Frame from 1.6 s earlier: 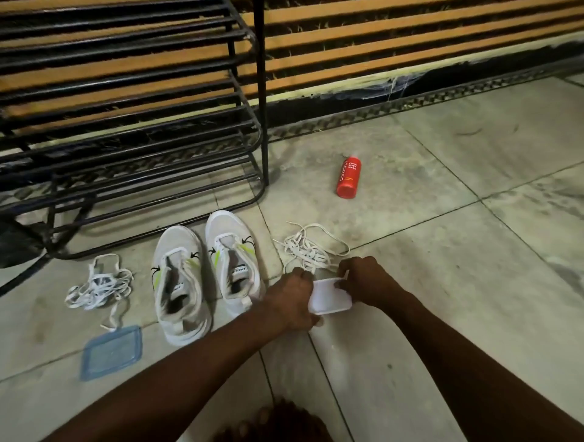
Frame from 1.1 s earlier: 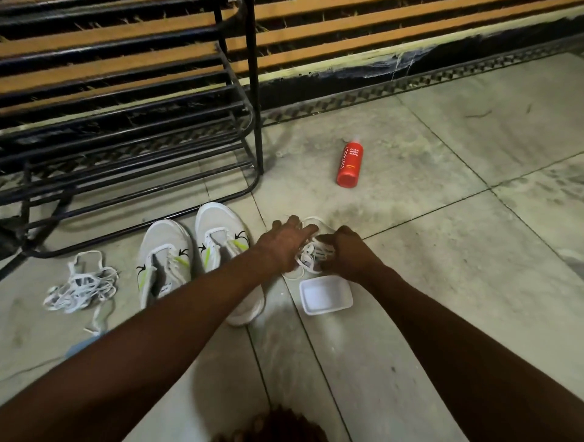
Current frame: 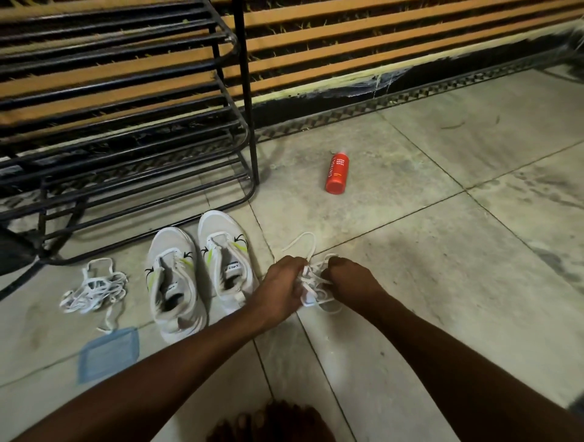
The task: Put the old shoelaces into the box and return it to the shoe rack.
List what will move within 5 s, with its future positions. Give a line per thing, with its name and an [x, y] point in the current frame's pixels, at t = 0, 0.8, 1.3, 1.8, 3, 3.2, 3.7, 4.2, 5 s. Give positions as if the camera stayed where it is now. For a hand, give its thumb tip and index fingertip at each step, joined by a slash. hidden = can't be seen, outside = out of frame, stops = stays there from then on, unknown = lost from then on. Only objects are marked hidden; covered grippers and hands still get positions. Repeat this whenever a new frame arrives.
small white plastic box: [319, 292] [327, 289] [317, 289] [311, 292] [315, 290] [315, 290] [308, 281] stops
bunch of old off-white shoelaces: [314, 278] [321, 277] [314, 275] [307, 276] [306, 277] [306, 278] [301, 271] [303, 271] [306, 270]
left hand: [299, 288]/[307, 265] [306, 290]/[312, 284] [299, 292]/[308, 277] [294, 289]/[298, 284] [303, 290]/[303, 293] [300, 289]/[300, 293] [293, 286]/[292, 287] [292, 284]/[298, 275] [296, 286]/[301, 282]
right hand: [323, 283]/[320, 274] [334, 305]/[333, 277] [331, 284]/[330, 282] [324, 288]/[316, 286] [291, 263]/[312, 253] [300, 268]/[304, 258] [315, 278]/[313, 268] [322, 279]/[316, 271] [325, 283]/[315, 281]

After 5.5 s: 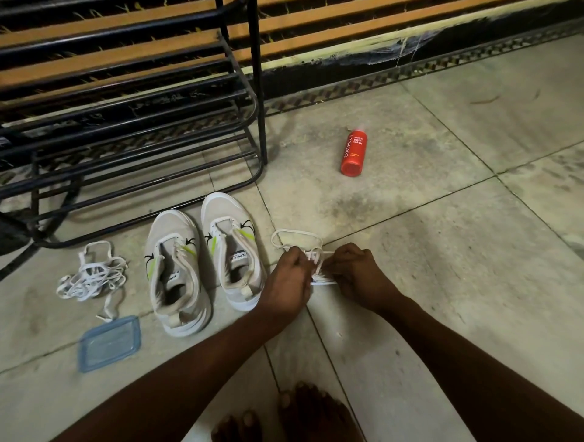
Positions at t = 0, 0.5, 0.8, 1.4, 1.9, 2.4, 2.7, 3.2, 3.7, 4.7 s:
left hand: [306, 278]/[310, 275] [319, 283]/[316, 272] [309, 287]/[312, 278] [305, 286]/[305, 280] [307, 277]/[308, 270] [306, 284]/[307, 280] [305, 274]/[313, 257] [307, 281]/[309, 277] [306, 276]/[309, 269] [307, 272]/[308, 271]
right hand: [341, 279]/[325, 273] [308, 229]/[317, 242] [290, 253]/[299, 238] [337, 269]/[328, 266] [339, 278]/[323, 266] [336, 277]/[327, 275] [338, 273]/[323, 270] [334, 268]/[328, 267] [335, 267]/[329, 270] [334, 262]/[329, 258]

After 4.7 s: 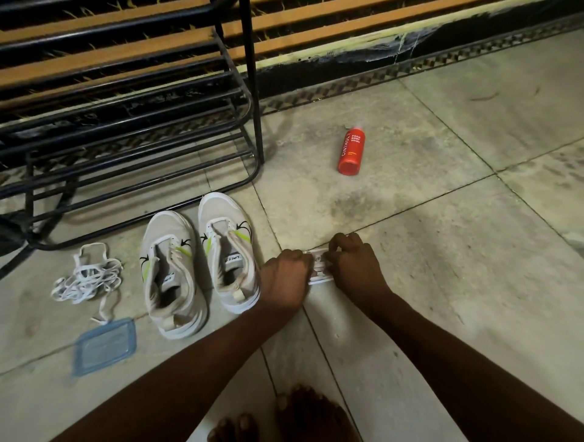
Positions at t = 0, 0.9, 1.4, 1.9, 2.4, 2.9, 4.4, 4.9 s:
small white plastic box: [319, 268] [317, 267] [316, 264] [284, 275] [284, 275] [284, 275] [309, 269] [309, 269]
blue translucent lid: [104, 346] [104, 346] [104, 346] [104, 346] [95, 348] [85, 349] [309, 265] [309, 264]
bunch of old off-white shoelaces: [319, 267] [317, 266] [316, 262] [308, 266] [298, 271] [298, 271] [309, 267] [309, 266]
left hand: [304, 273]/[305, 271] [306, 267]/[307, 266] [298, 266]/[306, 254] [217, 253]/[216, 240] [119, 345]/[131, 311] [119, 351]/[128, 316] [298, 290]/[290, 250] [297, 283]/[295, 258]
right hand: [331, 262]/[326, 258] [331, 259]/[327, 262] [332, 256]/[323, 248] [262, 246]/[261, 235] [208, 283]/[202, 269] [208, 281]/[200, 274] [324, 283]/[309, 253] [328, 281]/[315, 261]

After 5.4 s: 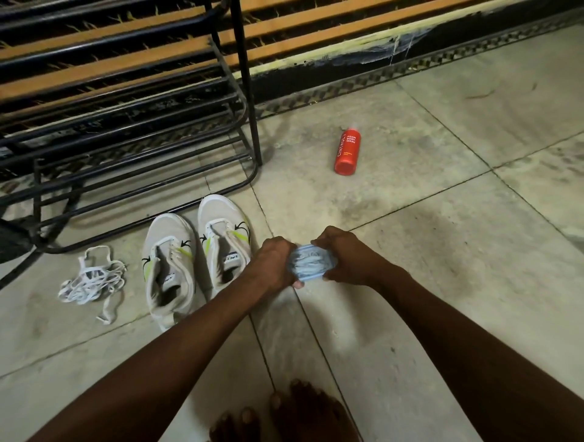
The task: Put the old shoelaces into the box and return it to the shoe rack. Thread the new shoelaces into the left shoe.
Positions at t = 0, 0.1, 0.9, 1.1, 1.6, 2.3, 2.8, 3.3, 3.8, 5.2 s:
small white plastic box: [311, 265] [312, 266] [309, 263] [292, 235] [218, 151] [181, 91] [186, 87] stops
blue translucent lid: [311, 262] [312, 262] [309, 259] [293, 232] [218, 147] [179, 83] stops
bunch of old off-white shoelaces: [311, 262] [312, 263] [309, 261] [292, 233] [217, 148] [179, 84] stops
new white shoelace: [96, 284] [96, 284] [96, 284] [96, 284] [96, 284] [96, 284] [96, 284] [96, 284] [96, 284] [59, 272]
left hand: [304, 284]/[299, 257] [302, 285]/[297, 256] [295, 282]/[296, 255] [271, 249]/[264, 222] [214, 178]/[201, 147] [185, 120]/[169, 75] [192, 113]/[171, 71] [146, 158]/[132, 140] [121, 254]/[113, 244] outside
right hand: [327, 277]/[319, 255] [327, 280]/[320, 254] [317, 258]/[319, 245] [306, 234]/[308, 228] [240, 155]/[243, 149] [193, 91]/[197, 80] [200, 95]/[206, 72] [180, 146]/[171, 132] [154, 246]/[137, 236] [65, 244]/[54, 242]

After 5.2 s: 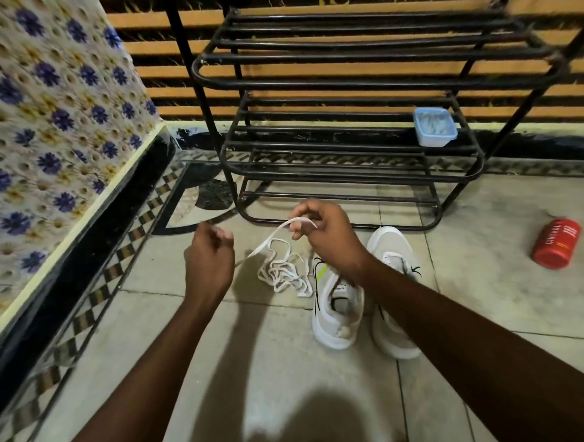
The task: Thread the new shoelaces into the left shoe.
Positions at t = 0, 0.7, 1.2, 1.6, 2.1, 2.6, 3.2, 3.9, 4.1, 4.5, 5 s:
new white shoelace: [269, 241] [267, 262] [282, 265] [278, 277] [287, 302] [302, 295] [295, 314] [284, 315] [283, 317] [310, 303] [303, 312]
new white shoelace: [283, 271] [283, 271] [283, 271] [283, 271] [283, 271] [283, 271] [289, 266] [265, 246] [266, 245] [262, 248] [262, 248]
left hand: [225, 232]/[223, 240] [272, 257]/[280, 253] [282, 284]/[292, 260] [274, 301]/[277, 291] [270, 305]/[275, 316] [307, 296]/[302, 308] [292, 274]/[301, 273] [271, 258]/[272, 251] [286, 245]/[286, 240] [336, 252]/[339, 254] [339, 251]/[341, 250]
right hand: [298, 225]/[294, 220] [294, 228]/[287, 211] [299, 236]/[293, 233] [312, 232]/[308, 232] [330, 227]/[326, 231] [354, 229]/[348, 233] [343, 254]/[337, 256] [345, 251]/[339, 248] [347, 245]/[338, 244] [350, 236]/[345, 232] [342, 272]/[355, 263]

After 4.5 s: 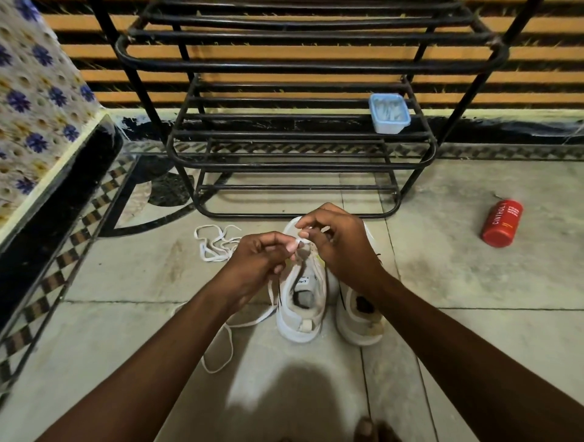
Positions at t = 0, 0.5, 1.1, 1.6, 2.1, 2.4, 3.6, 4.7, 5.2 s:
new white shoelace: [269, 301] [266, 309] [262, 310] [266, 310] [315, 249] [316, 250] [324, 243] [314, 247] [324, 240]
left hand: [294, 246]/[298, 247] [301, 243]/[302, 243] [299, 249]/[305, 250] [303, 249]/[306, 251] [302, 253]/[308, 253] [303, 248]/[308, 247] [309, 251]/[303, 245] [304, 255]/[303, 247] [305, 255]/[302, 247]
right hand: [307, 229]/[302, 225] [303, 265]/[316, 255] [317, 248]/[324, 242] [322, 249]/[326, 243] [320, 254]/[322, 245] [323, 259]/[323, 247] [382, 219]/[383, 212] [333, 251]/[328, 243] [372, 205]/[360, 222]

